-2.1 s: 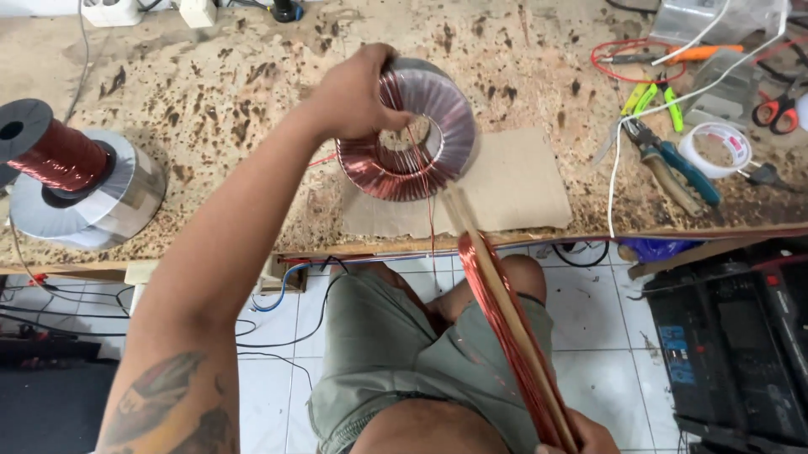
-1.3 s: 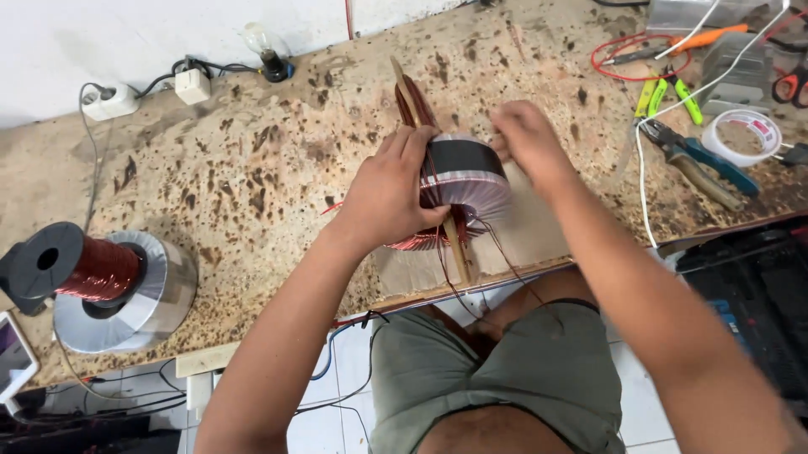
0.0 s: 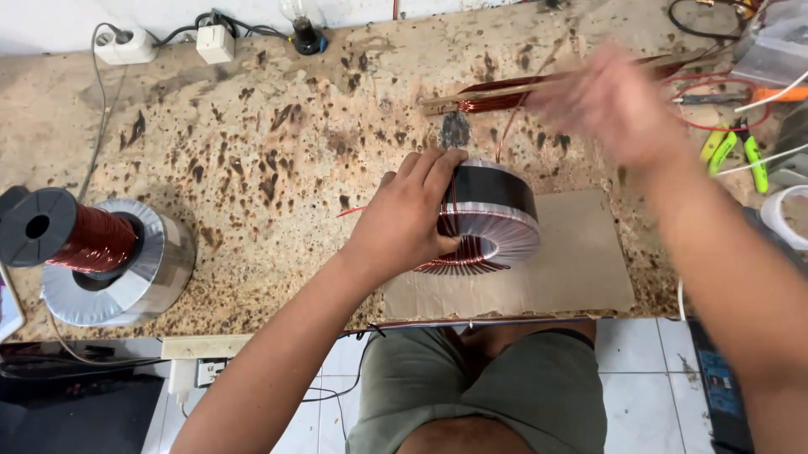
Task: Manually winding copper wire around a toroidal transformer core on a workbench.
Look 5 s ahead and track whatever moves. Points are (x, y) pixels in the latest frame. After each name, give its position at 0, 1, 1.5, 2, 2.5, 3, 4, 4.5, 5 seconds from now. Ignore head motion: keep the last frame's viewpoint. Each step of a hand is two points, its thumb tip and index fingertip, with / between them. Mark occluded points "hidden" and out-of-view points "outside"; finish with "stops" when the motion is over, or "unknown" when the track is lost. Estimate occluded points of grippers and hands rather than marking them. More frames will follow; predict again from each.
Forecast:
toroidal transformer core with copper windings: (477, 219) (479, 208) (467, 204) (468, 219) (465, 223) (460, 225) stops
loose copper wire strand: (508, 126) (450, 139) (451, 132) (452, 121) (456, 97) (475, 87) (455, 129) (457, 141) (454, 139)
left hand: (459, 245)/(459, 155) (469, 242)/(458, 156) (467, 208)/(445, 132) (470, 220)/(451, 143) (469, 219)/(451, 147) (468, 222)/(452, 148) (462, 221)/(447, 151) (462, 222)/(443, 154) (462, 225)/(453, 154)
right hand: (591, 45)/(558, 100) (437, 69)/(440, 61) unknown

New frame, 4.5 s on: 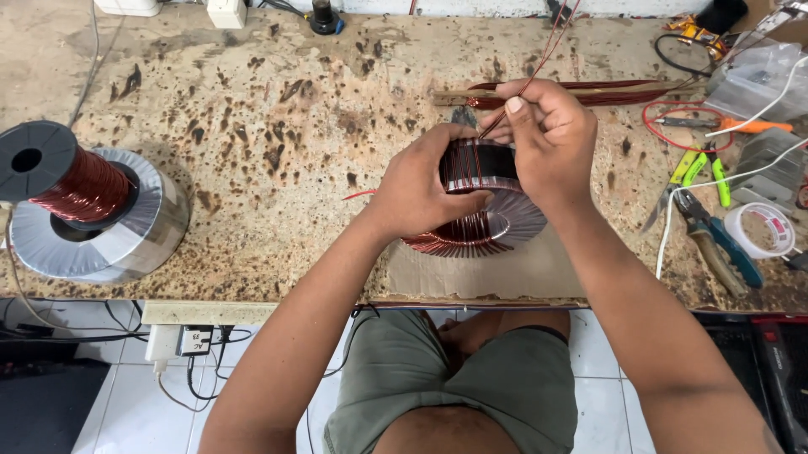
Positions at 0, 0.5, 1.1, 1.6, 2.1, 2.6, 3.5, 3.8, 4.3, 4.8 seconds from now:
toroidal transformer core with copper windings: (477, 199) (476, 200) (486, 204) (492, 200) (498, 199) (492, 196) (493, 197) (494, 195) (499, 188) (504, 188)
loose copper wire strand: (510, 108) (509, 106) (520, 108) (564, 224) (569, 242) (575, 206) (550, 248) (519, 255) (510, 249) (514, 274)
left hand: (485, 198)/(472, 134) (485, 202)/(480, 135) (489, 225)/(476, 136) (483, 226)/(476, 137) (489, 222)/(481, 137) (490, 216)/(478, 136) (487, 224)/(485, 140) (481, 222)/(485, 137) (488, 209)/(489, 132) (500, 197)/(502, 181)
right hand: (508, 98)/(496, 94) (501, 108)/(492, 99) (505, 123)/(492, 120) (534, 235)/(505, 236) (533, 259)/(510, 267) (562, 227)/(538, 224) (521, 266)/(507, 271) (490, 266)/(474, 268) (472, 254)/(459, 254) (480, 278)/(463, 281)

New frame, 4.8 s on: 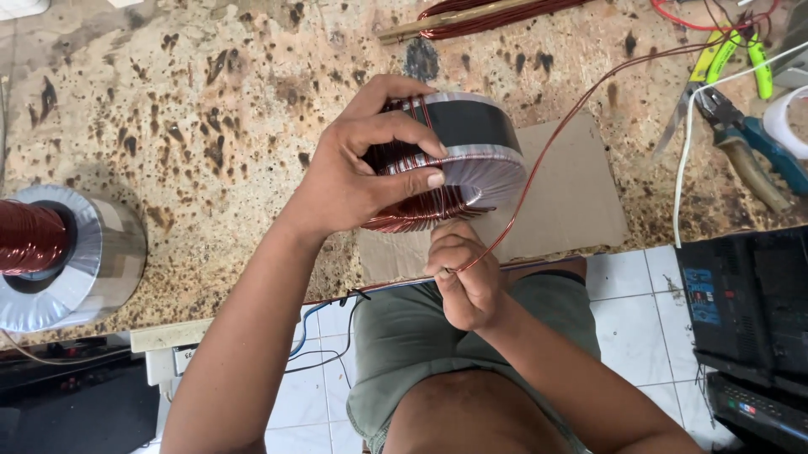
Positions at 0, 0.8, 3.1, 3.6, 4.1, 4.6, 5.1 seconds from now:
toroidal transformer core with copper windings: (447, 161) (446, 162) (414, 153) (416, 157) (414, 152) (422, 169) (437, 193)
wooden shuttle wound with copper wire: (505, 10) (505, 10) hidden (743, 14) outside (566, 419) (444, 255)
loose copper wire strand: (486, 255) (467, 222) hidden (538, 164) (503, 243) (465, 328) (415, 305)
left hand: (445, 174)/(442, 154) (445, 169)/(437, 106) (425, 145)/(403, 79) (424, 143)/(397, 78) (419, 137)/(396, 83) (427, 159)/(400, 86) (443, 204)/(414, 101)
right hand: (444, 269)/(430, 271) (431, 238)/(419, 242) unknown

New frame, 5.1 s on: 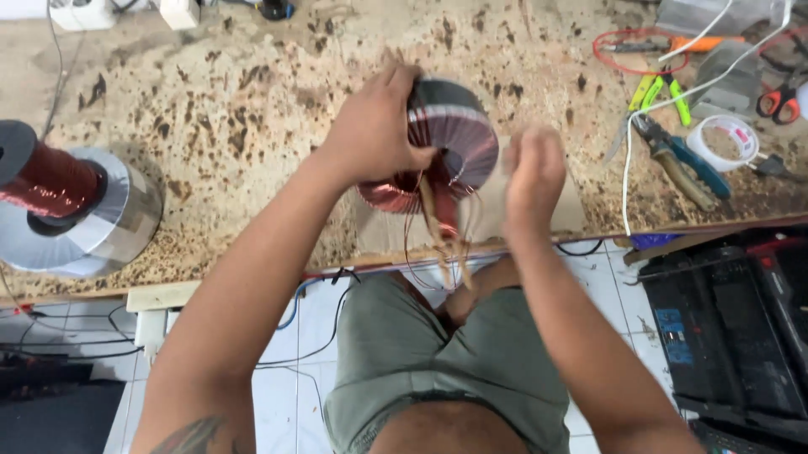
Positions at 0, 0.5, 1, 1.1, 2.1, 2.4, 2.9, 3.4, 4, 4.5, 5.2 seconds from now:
toroidal transformer core with copper windings: (433, 146) (440, 153) (439, 141) (440, 141) (442, 137) (433, 134) (432, 124) (426, 128) (429, 143) (428, 145) (445, 199)
wooden shuttle wound with copper wire: (436, 202) (417, 100) (374, 54) stops
loose copper wire strand: (409, 246) (408, 235) (470, 57) (465, 65) (423, 25) (407, 2) (432, 117) outside outside (422, 27) (518, 121)
left hand: (438, 155)/(420, 71) (432, 171)/(426, 80) (433, 155)/(419, 65) (435, 157)/(419, 65) (434, 146)/(423, 60) (424, 108)/(418, 62) (409, 69)/(416, 56) (414, 86)/(413, 60) (434, 127)/(416, 63) (435, 130)/(421, 70) (479, 237)/(467, 160)
right hand: (518, 129)/(508, 142) (411, 73)/(419, 100) (473, 39)/(463, 78) (450, 108)/(445, 118) (421, 38)/(410, 37) (409, 28)/(401, 32) (392, 23)/(391, 14) outside outside (425, 56)/(419, 44) (519, 164)/(484, 153)

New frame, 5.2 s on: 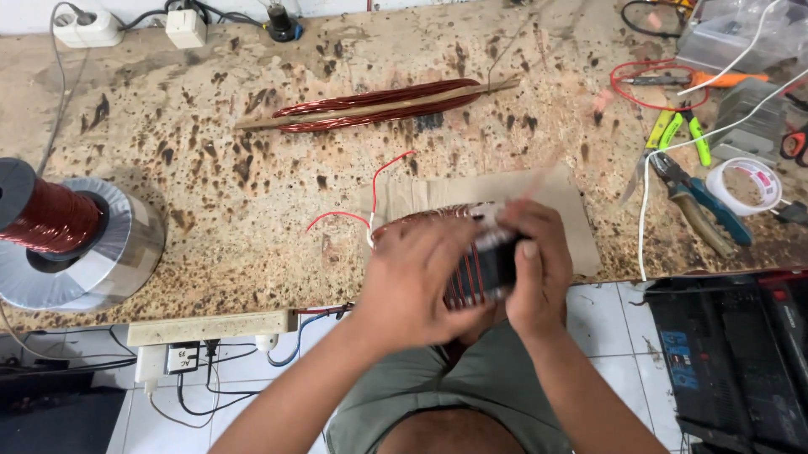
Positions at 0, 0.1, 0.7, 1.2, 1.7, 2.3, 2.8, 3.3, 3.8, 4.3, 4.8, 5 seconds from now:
toroidal transformer core with copper windings: (457, 257) (454, 269) (465, 298) (463, 276) (446, 224) stops
loose copper wire strand: (537, 183) (556, 248) (583, 384) (577, 359) (545, 305) (525, 321) (533, 370) (478, 357) (470, 347) (473, 355) (476, 360) (478, 354)
left hand: (493, 305)/(482, 227) (497, 333)/(492, 269) (496, 383)/(505, 363) (485, 353)/(494, 337) (458, 285)/(467, 274) (453, 302)/(441, 264) (439, 306)/(445, 305) (470, 322)/(471, 323) (467, 319)/(471, 333) (470, 317)/(472, 330) (475, 340)/(475, 338) (473, 340)/(472, 345)
right hand: (538, 240)/(500, 219) (537, 277)/(510, 257) (539, 357)/(531, 324) (530, 323)/(531, 288) (513, 255)/(500, 237) (503, 317)/(481, 318) (509, 364)/(485, 357) (482, 421)/(470, 410) (490, 427)/(463, 407) (477, 358)/(470, 363) (475, 357)/(476, 366) (489, 371)/(488, 366)

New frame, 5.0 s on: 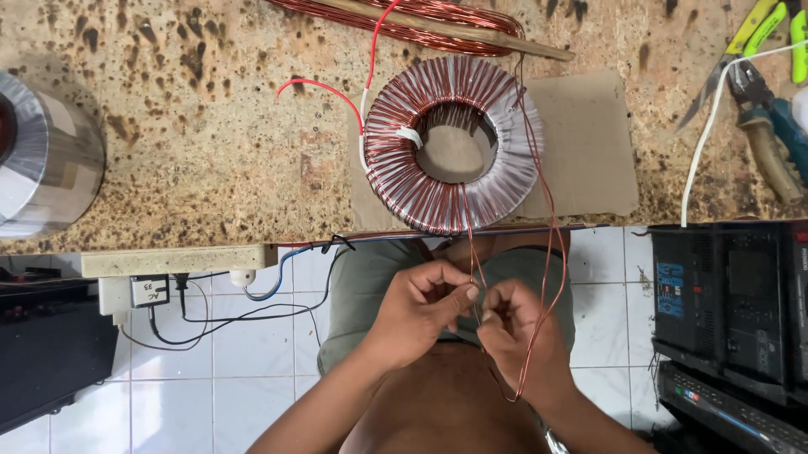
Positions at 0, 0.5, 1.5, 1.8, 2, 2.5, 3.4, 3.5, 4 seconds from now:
loose copper wire strand: (480, 303) (480, 304) (466, 289) (465, 270) (457, 288) (457, 288) (490, 299) (489, 294) (490, 272)
left hand: (476, 289)/(474, 295) (478, 278)/(478, 297) (444, 252)/(454, 280) (468, 245)/(446, 276) (467, 244)/(471, 269) (474, 268)/(487, 293) (468, 242)/(492, 243) (469, 243)/(490, 247) (460, 250)/(454, 293)
right hand: (489, 320)/(489, 316) (483, 325)/(480, 307) (485, 260)/(485, 270) (472, 303)/(477, 284) (468, 343)/(457, 325) (471, 251)/(466, 252) (476, 297)/(460, 285) (471, 299)/(471, 321) (705, 221)/(710, 208)

